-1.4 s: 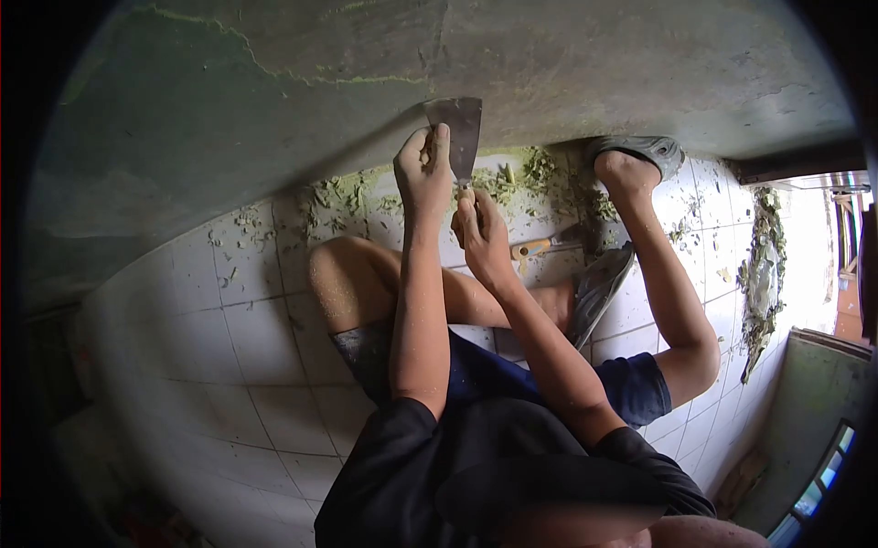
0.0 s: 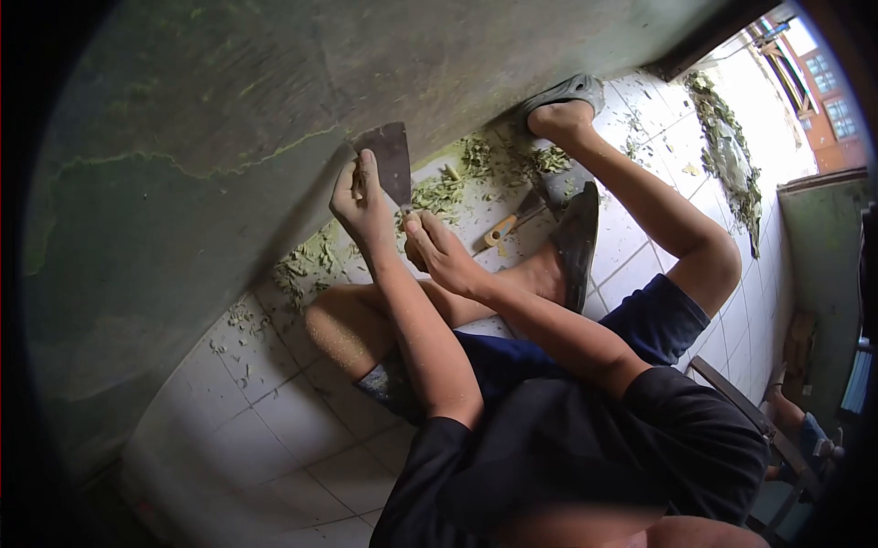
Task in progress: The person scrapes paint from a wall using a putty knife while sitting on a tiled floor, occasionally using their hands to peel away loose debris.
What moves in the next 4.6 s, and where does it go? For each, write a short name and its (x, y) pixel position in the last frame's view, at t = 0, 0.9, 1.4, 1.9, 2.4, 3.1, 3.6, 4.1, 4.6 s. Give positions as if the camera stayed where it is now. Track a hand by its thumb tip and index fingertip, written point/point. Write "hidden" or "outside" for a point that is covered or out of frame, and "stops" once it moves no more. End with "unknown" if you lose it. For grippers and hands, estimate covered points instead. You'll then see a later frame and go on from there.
wide dark-bladed putty knife: (392, 174) (380, 141) (387, 174) (388, 168) (364, 120) (390, 172) (385, 167) (345, 133) (390, 174)
left hand: (364, 151)/(374, 179) (339, 112)/(355, 148) (355, 154)/(367, 178) (356, 147)/(366, 179) (325, 98)/(345, 130) (361, 153)/(370, 168) (353, 146)/(361, 161) (298, 117)/(324, 129) (362, 161)/(367, 169)
right hand: (409, 224)/(410, 239) (393, 193)/(399, 200) (405, 222)/(409, 233) (404, 220)/(407, 228) (385, 180)/(390, 189) (404, 209)/(401, 218) (394, 207)/(396, 208) (371, 179)/(376, 171) (403, 213)/(401, 207)

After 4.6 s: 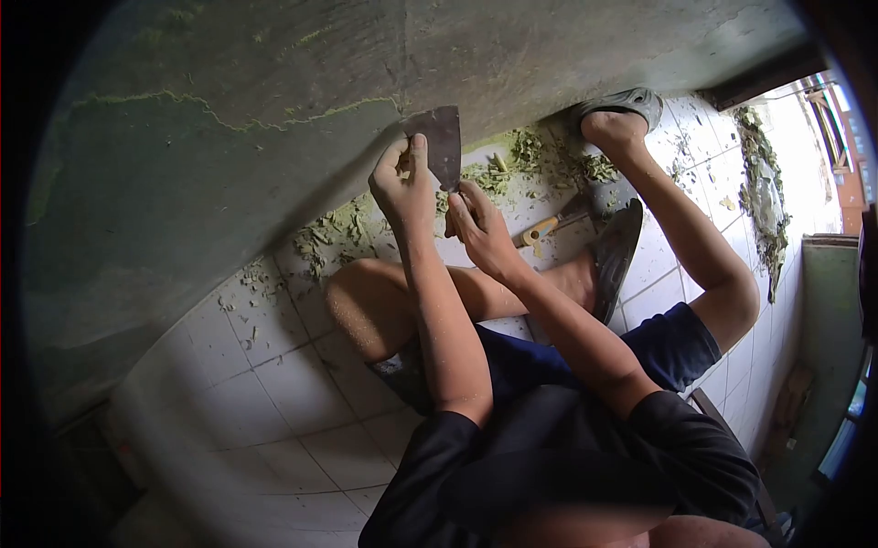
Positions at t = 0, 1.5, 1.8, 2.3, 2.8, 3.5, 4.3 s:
wide dark-bladed putty knife: (443, 156) (440, 158) (399, 108) (441, 159) (432, 158) (433, 146) (432, 148)
left hand: (417, 137)/(419, 146) (413, 133)/(418, 156) (352, 90)/(370, 124) (411, 133)/(415, 154) (405, 132)/(406, 149) (403, 122)/(408, 147) (407, 131)/(410, 145)
right hand: (451, 199)/(448, 191) (448, 195)/(448, 193) (425, 156)/(430, 152) (453, 204)/(442, 214) (442, 205)/(434, 219) (445, 189)/(450, 197) (428, 162)/(421, 173)

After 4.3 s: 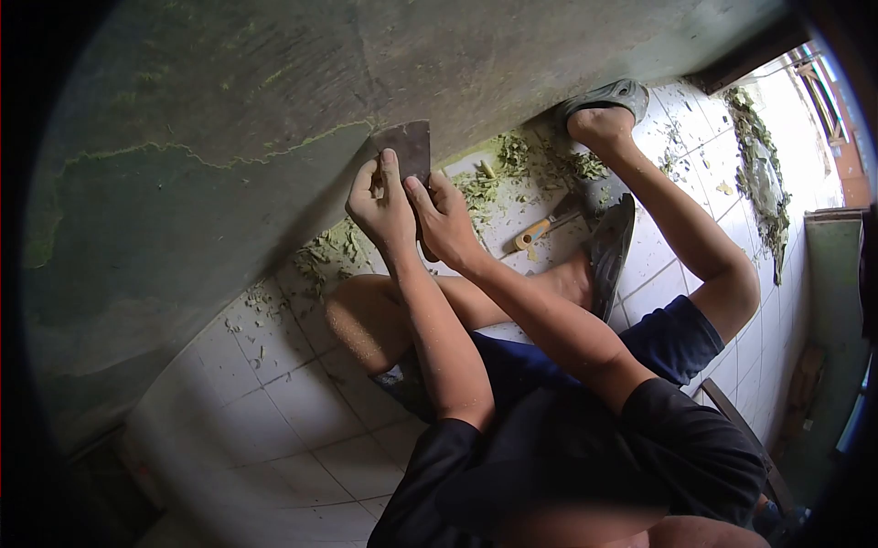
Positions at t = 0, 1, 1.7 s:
wide dark-bladed putty knife: (412, 164) (394, 119) (417, 159)
left hand: (386, 151)/(392, 163) (355, 103)/(373, 124) (385, 149)/(396, 163)
right hand: (409, 179)/(404, 189) (392, 139)/(401, 151) (414, 176)/(428, 199)

